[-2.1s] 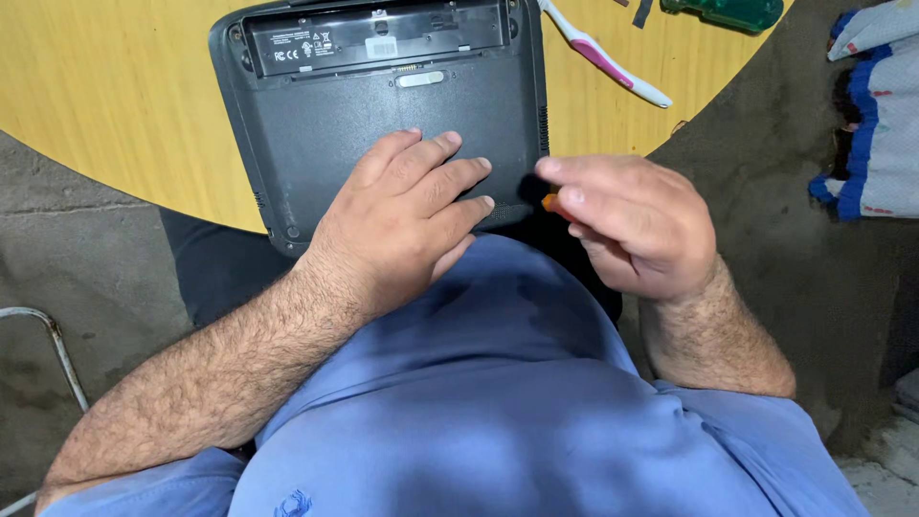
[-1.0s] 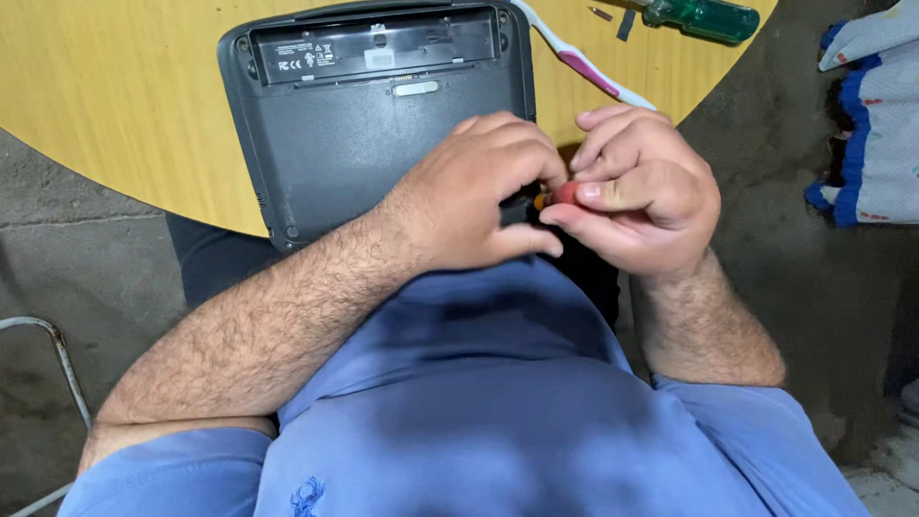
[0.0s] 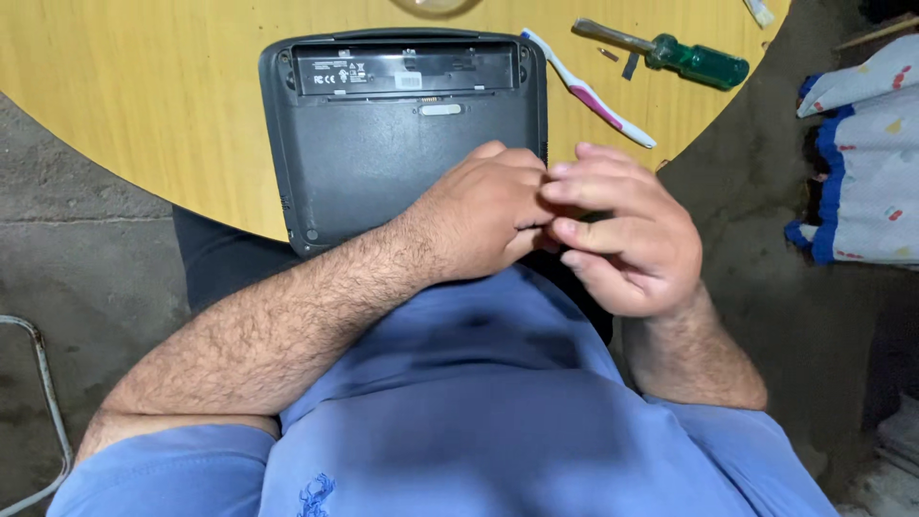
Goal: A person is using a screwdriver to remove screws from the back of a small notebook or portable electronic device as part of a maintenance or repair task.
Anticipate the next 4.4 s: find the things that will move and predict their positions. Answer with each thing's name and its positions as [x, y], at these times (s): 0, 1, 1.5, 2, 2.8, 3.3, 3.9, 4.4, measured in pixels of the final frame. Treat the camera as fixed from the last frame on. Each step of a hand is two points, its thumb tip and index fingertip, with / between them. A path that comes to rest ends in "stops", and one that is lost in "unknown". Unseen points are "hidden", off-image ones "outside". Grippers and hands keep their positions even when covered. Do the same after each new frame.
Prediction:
red and orange screwdriver: [553, 234] [569, 235] [563, 236] hidden hidden [588, 229] outside hidden
left hand: [560, 233]/[548, 225] [549, 230]/[551, 233] [554, 233]/[550, 232] [551, 231]/[549, 232] [553, 237]/[554, 225] [568, 246]/[565, 206] [418, 250]/[412, 237] [429, 260]/[431, 250]
right hand: [555, 260]/[567, 235] [585, 244]/[566, 226] [580, 246]/[565, 233] [578, 245]/[564, 236] [578, 254]/[565, 233] [590, 251]/[593, 226] outside unknown

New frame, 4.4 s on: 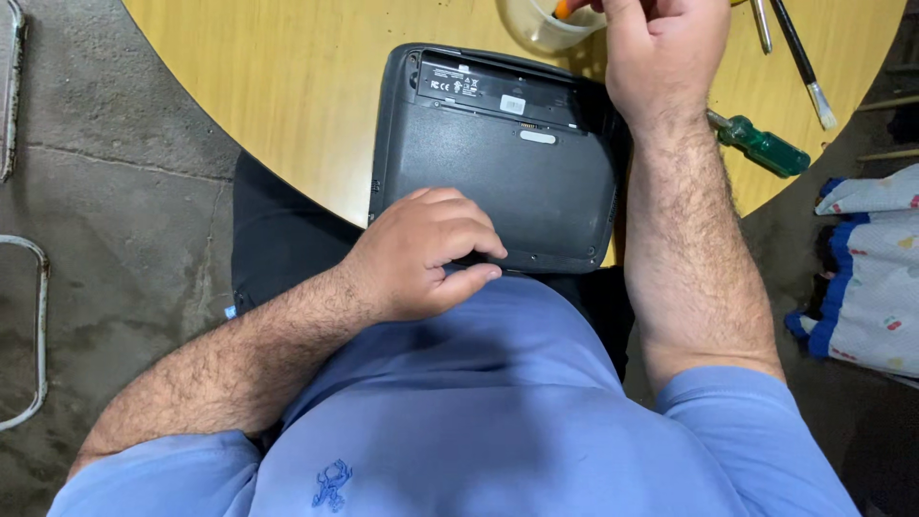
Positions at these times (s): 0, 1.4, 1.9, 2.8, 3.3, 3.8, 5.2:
red and orange screwdriver: hidden hidden outside outside outside outside [554, 222]
left hand: [497, 268]/[500, 259] [498, 266]/[500, 249] [512, 83]/[516, 23] outside/[510, 8] outside unknown

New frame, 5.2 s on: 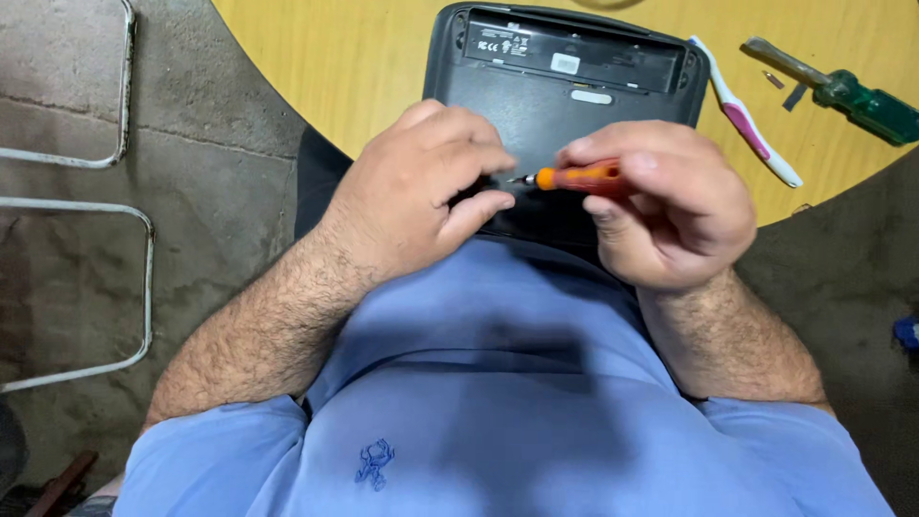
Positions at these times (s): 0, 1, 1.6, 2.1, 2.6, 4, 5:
red and orange screwdriver: [586, 178] [511, 220] hidden hidden hidden [496, 244] hidden
left hand: [510, 194]/[503, 175] [485, 233]/[465, 187] [495, 211]/[488, 219] [497, 218]/[500, 218] [489, 217]/[497, 231] [496, 214]/[495, 222] [482, 202]/[491, 214]
right hand: [594, 201]/[626, 162] [510, 237]/[518, 213] [505, 249]/[485, 240] [502, 253]/[481, 240] [497, 247]/[464, 238] [472, 262]/[495, 232] [497, 241]/[469, 215]

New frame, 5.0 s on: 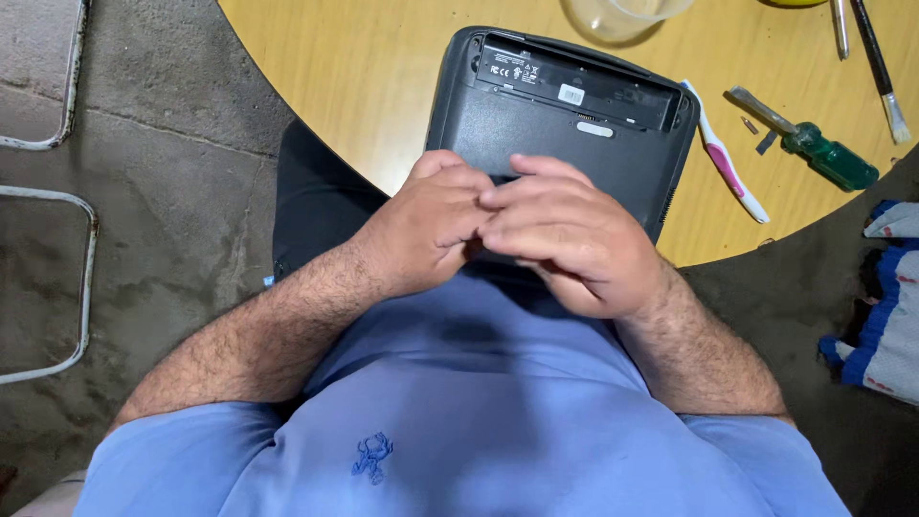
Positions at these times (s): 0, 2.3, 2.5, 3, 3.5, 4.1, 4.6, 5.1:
dark gray notebook computer: [559, 149] [574, 121] [568, 122] [563, 121] [565, 123] [578, 117] stops
clear plastic cup: [623, 14] [623, 14] [623, 14] [623, 14] [623, 14] outside outside outside
left hand: [490, 221]/[498, 233] [537, 228]/[536, 185] [532, 228]/[534, 186] [533, 225]/[533, 189] [541, 223]/[540, 179] [628, 28]/outside outside outside
right hand: [514, 265]/[487, 237] outside outside outside outside outside outside outside

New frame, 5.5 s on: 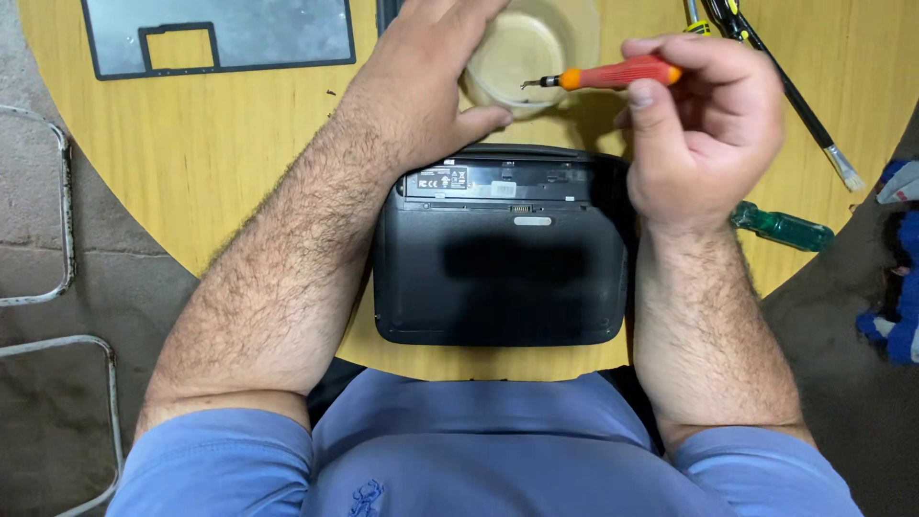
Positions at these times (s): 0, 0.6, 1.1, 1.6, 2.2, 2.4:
red and orange screwdriver: [609, 76] [650, 84] [648, 92] [649, 107] [642, 121] [648, 121]
clear plastic cup: [528, 52] [531, 29] stops
left hand: [515, 127]/outside [551, 122]/[525, 90] [534, 91]/[534, 86] [536, 97]/[545, 100] [542, 100]/[556, 94] [540, 109]/[554, 77]
right hand: [634, 74]/[668, 54] [707, 91]/[740, 64] [700, 105]/[742, 76] [707, 129]/[756, 97] [679, 148]/[724, 123] [689, 140]/[735, 120]

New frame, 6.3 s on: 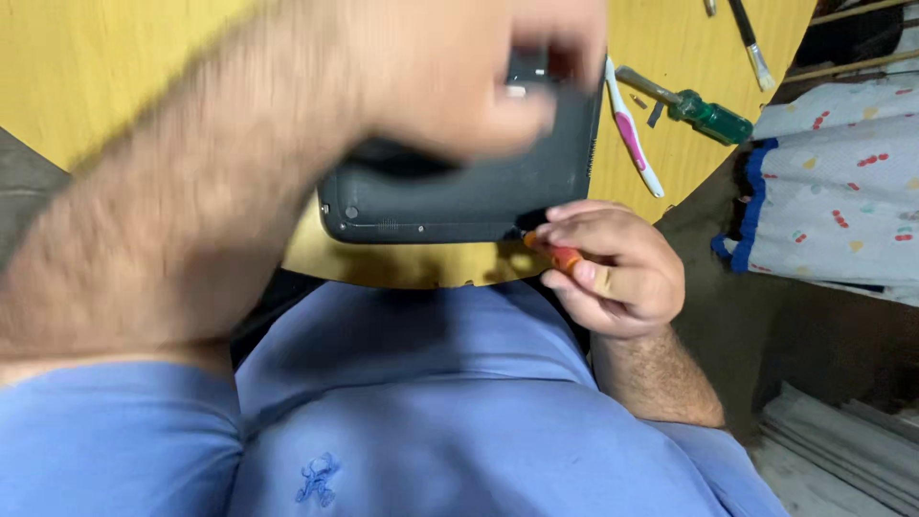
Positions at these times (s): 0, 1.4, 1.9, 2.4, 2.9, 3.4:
red and orange screwdriver: [556, 254] [588, 263] [578, 266] [589, 247] [549, 240] [544, 224]
left hand: [541, 135]/[592, 119] [576, 267]/[568, 248] [570, 261]/[573, 247] [569, 251]/[566, 230] [567, 237]/[551, 233] [564, 224]/[557, 210]
right hand: [549, 279]/[566, 268] [542, 293]/[593, 255] [566, 283]/[578, 251] [561, 271]/[582, 231] [568, 255]/[555, 222] [562, 242]/[561, 240]

